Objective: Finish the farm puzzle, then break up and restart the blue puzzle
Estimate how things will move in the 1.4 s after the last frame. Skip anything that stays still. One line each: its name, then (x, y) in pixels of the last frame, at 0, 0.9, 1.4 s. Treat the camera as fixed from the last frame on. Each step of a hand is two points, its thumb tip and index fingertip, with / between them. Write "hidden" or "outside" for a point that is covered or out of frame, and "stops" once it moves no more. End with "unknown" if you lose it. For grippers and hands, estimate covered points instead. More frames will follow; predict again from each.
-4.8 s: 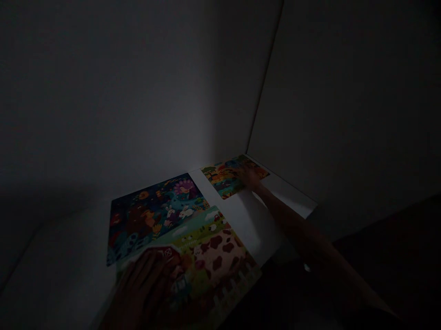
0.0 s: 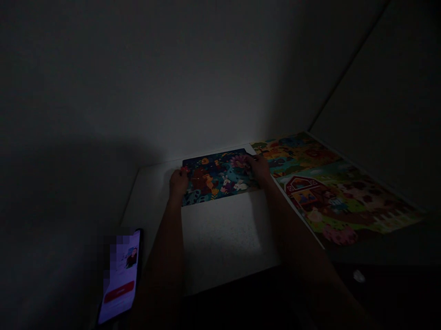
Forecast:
left hand: (186, 170)/(187, 174) (179, 194)/(181, 191) (191, 196)/(184, 189)
right hand: (246, 155)/(245, 160) (245, 172)/(253, 176) (247, 180)/(247, 172)

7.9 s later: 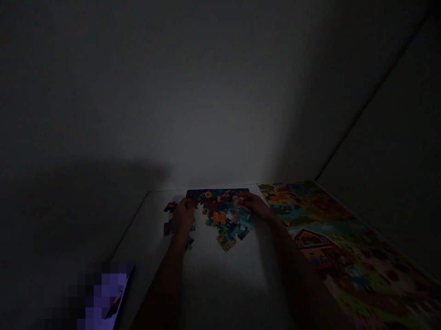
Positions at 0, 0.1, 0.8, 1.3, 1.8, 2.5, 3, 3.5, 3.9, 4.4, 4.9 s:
left hand: (190, 205)/(192, 203) (188, 204)/(190, 204) (217, 210)/(218, 205) (218, 211)/(220, 208) (220, 213)/(221, 208) (206, 206)/(208, 206) (202, 200)/(203, 203) (209, 200)/(211, 206) (210, 195)/(212, 207) (206, 200)/(208, 208) (213, 206)/(207, 207)
right hand: (239, 202)/(237, 197) (240, 199)/(237, 196) (243, 205)/(240, 196) (246, 210)/(244, 203) (246, 206)/(246, 200) (238, 195)/(237, 200) (225, 197)/(228, 199) (219, 198)/(221, 204) (215, 201)/(224, 196) (230, 190)/(230, 198) (233, 199)/(236, 190)

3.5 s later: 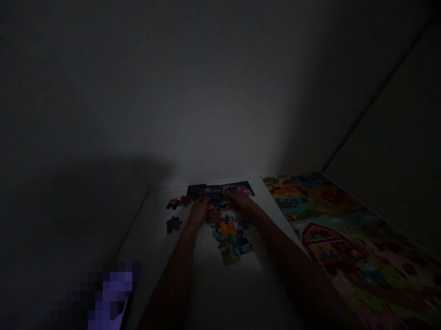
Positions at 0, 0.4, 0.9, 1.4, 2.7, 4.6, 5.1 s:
left hand: (211, 196)/(213, 201) (212, 191)/(215, 203) (208, 197)/(210, 205) (216, 202)/(209, 203) (214, 221)/(215, 217) (209, 186)/(206, 186) (189, 186)/(186, 189)
right hand: (221, 193)/(224, 199) (218, 197)/(226, 192) (233, 184)/(233, 193) (236, 193)/(239, 185) (234, 200)/(232, 196) (245, 187)/(243, 190) (242, 186)/(240, 187)

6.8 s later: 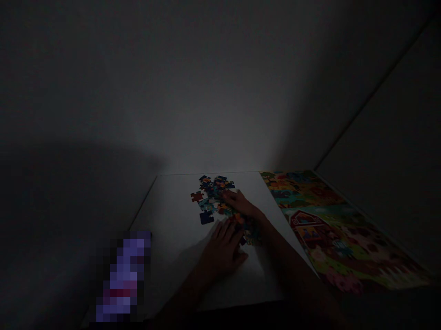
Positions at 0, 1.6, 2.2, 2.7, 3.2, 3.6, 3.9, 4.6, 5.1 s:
blue jigsaw puzzle: (220, 204) (211, 204) (211, 199) (198, 200) (202, 197) (207, 191) (204, 192) (207, 196) (199, 192)
right hand: (223, 194)/(221, 193) (239, 216)/(245, 203) (236, 195)/(246, 187) (212, 188)/(210, 189) (241, 221)/(252, 206) (234, 188)/(244, 183) (220, 185)/(224, 181) (234, 216)/(241, 196) (223, 185)/(223, 183)

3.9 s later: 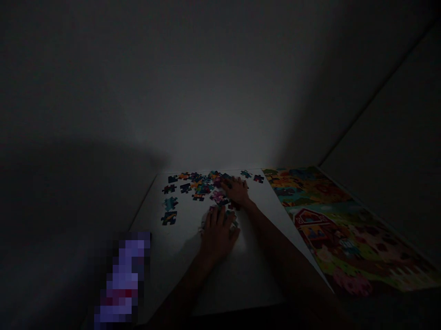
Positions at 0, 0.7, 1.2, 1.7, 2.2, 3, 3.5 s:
blue jigsaw puzzle: (205, 191) (208, 195) (200, 191) (196, 190) (196, 190) (196, 185) (202, 182)
left hand: (236, 228)/(233, 213) (223, 187)/(219, 179) (228, 222)/(222, 204) (203, 205)/(200, 197) (228, 217)/(229, 205) (217, 202)/(214, 198) (220, 204)/(218, 200)
right hand: (222, 184)/(225, 180) (236, 215)/(243, 194) (224, 184)/(224, 181) (235, 189)/(234, 183) (240, 195)/(236, 189) (238, 191)/(235, 184) (233, 192)/(236, 183)

